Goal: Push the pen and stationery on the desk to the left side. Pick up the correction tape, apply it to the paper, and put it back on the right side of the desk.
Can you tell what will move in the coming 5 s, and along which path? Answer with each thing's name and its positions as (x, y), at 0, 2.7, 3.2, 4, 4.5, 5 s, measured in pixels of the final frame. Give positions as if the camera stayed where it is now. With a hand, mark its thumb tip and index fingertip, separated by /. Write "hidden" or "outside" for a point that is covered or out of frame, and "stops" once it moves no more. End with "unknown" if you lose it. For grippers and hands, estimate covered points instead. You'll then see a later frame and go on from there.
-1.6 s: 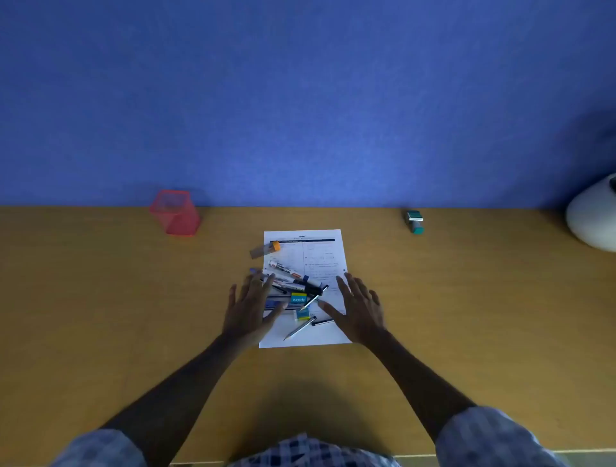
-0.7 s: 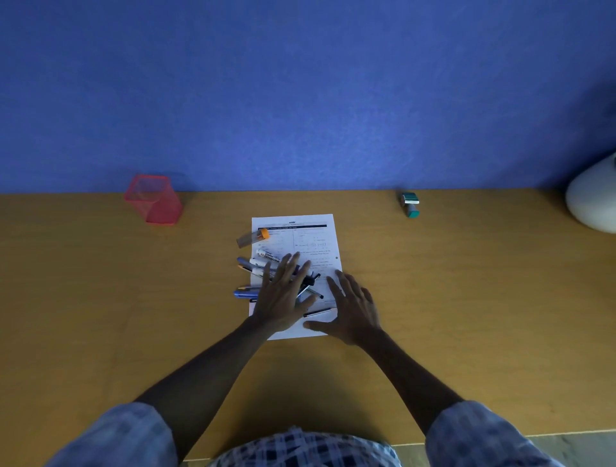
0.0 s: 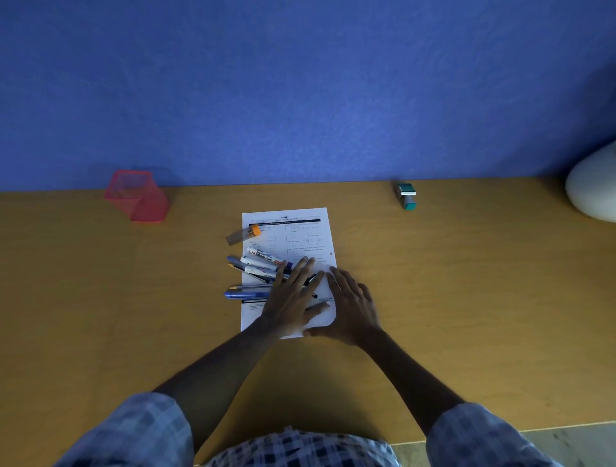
white marker with blue cap: (269, 257) hidden hidden (184, 259) stops
white marker with black cap: (260, 264) hidden hidden (177, 266) stops
white marker with black cap: (260, 273) hidden hidden (164, 279) stops
thick blue pen: (250, 296) hidden hidden (164, 304) stops
right hand: (306, 329)/(328, 272) (303, 331)/(327, 277) (303, 331)/(329, 275) (316, 301)/(334, 264) (373, 234)/(386, 221) (399, 212)/(412, 199)

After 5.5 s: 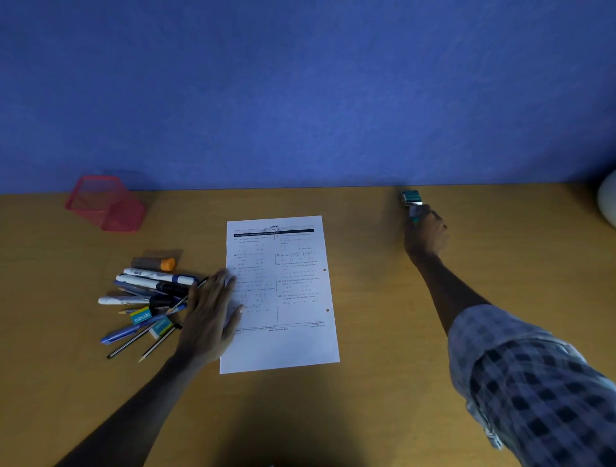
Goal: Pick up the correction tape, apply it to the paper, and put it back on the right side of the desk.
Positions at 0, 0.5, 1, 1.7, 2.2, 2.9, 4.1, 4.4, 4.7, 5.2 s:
teal and white stamp-like correction tape: (414, 203) (421, 195) (426, 228) (446, 333) (429, 348) (323, 349) (312, 347) hidden hidden hidden
right hand: (415, 218)/(421, 211) (431, 210)/(434, 200) (447, 238)/(436, 228) (434, 315)/(423, 307) (426, 326)/(411, 321) (336, 337)/(335, 332) (316, 338)/(313, 325) stops

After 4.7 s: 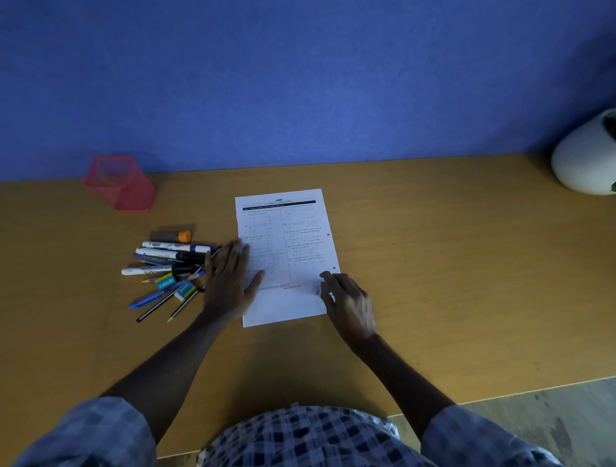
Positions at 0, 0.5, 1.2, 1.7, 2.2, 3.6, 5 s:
teal and white stamp-like correction tape: hidden hidden hidden (350, 273) (378, 253) (411, 221) (397, 178)
right hand: (329, 285)/(325, 277) (327, 285)/(324, 277) (327, 285)/(324, 273) (355, 268)/(354, 260) (387, 259)/(383, 253) (422, 223)/(415, 216) (398, 184)/(402, 178)

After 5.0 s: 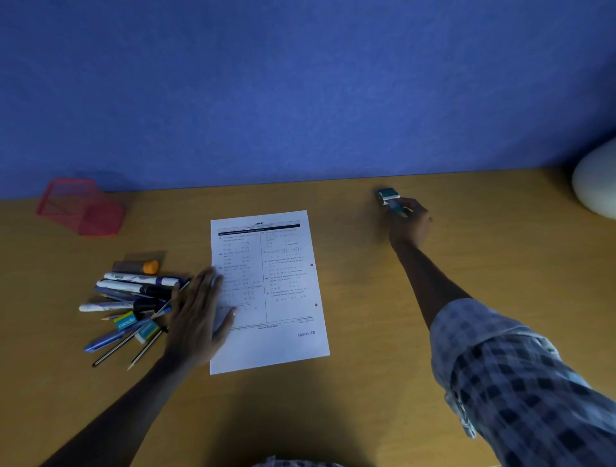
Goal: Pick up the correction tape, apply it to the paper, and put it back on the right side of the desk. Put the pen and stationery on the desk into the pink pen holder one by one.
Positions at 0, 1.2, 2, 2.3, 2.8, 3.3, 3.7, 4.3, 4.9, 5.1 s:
clear tube with orange cap: (137, 267) (137, 267) (137, 267) (137, 267) (137, 267) (137, 267) (137, 267) (151, 265) (127, 252) (93, 236)
white marker with blue cap: (141, 278) (141, 278) (141, 278) (141, 278) (141, 278) (141, 278) (141, 278) (153, 281) (154, 273) (133, 260)
left hand: (234, 310)/(221, 280) (234, 309)/(220, 282) (229, 327)/(219, 292) (228, 325)/(219, 288) (178, 319)/(174, 295) (129, 327)/(127, 305) (118, 302)/(124, 285) (139, 280)/(153, 251) (123, 263)/(124, 244) (95, 246)/(92, 230)
right hand: (392, 207)/(397, 200) (378, 235)/(397, 224) (321, 306)/(317, 278) (320, 305)/(318, 277) (263, 302)/(264, 274) (194, 312)/(190, 288) (172, 293)/(171, 271) (166, 281)/(171, 276) (164, 276)/(164, 267) (143, 256)/(138, 251)

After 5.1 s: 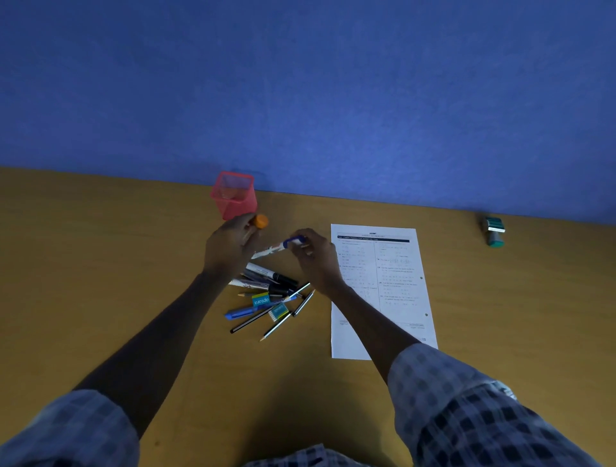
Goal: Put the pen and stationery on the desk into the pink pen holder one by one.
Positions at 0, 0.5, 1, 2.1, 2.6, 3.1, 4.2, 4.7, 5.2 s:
clear tube with orange cap: (257, 221) (223, 173) (227, 187) (225, 205) stops
white marker with blue cap: (278, 247) (262, 177) (241, 194) stops
white marker with black cap: (271, 274) (271, 274) (271, 274) (268, 272) (280, 257) (263, 195) (243, 187) stops
white marker with black cap: (261, 286) (261, 286) (261, 286) hidden (273, 271) (219, 192) (233, 194) stops
left hand: (258, 230)/(256, 217) (237, 178)/(220, 168) (232, 193)/(219, 184) unknown
right hand: (290, 245)/(289, 241) (275, 173)/(275, 169) (253, 179)/(255, 172) (286, 273)/(288, 279) (283, 261)/(283, 259) (276, 193)/(278, 190) (271, 204)/(274, 204) (296, 278)/(289, 273) (301, 298)/(293, 293)

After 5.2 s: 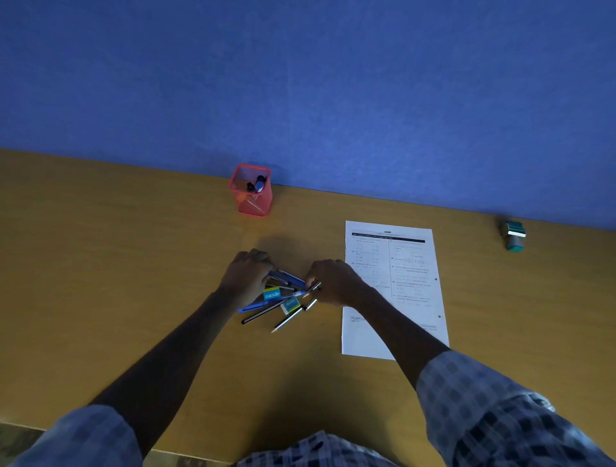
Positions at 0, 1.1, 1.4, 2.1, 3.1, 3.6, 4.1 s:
slim blue pen: (286, 275) (229, 160) (227, 156) (234, 184) stops
black and silver striped pencil: (314, 287) (281, 172) (267, 153) hidden hidden hidden hidden
black and silver striped pencil: (296, 272) (296, 272) (296, 272) (296, 272) (291, 267) (282, 212) (264, 148)
black and silver striped pencil: (279, 280) (279, 280) (279, 280) (279, 280) (273, 274) (251, 211) (233, 158)
left hand: (262, 274)/(271, 267) (237, 176)/(238, 172) (235, 167)/(238, 162) (244, 177)/(234, 167) (262, 271)/(264, 269) (253, 217)/(255, 214) (238, 156)/(237, 159)
right hand: (313, 293)/(306, 288) (297, 175)/(296, 172) (281, 156)/(280, 154) (281, 180)/(281, 177) (289, 266)/(292, 271) (287, 202)/(291, 187) (282, 148)/(280, 140)

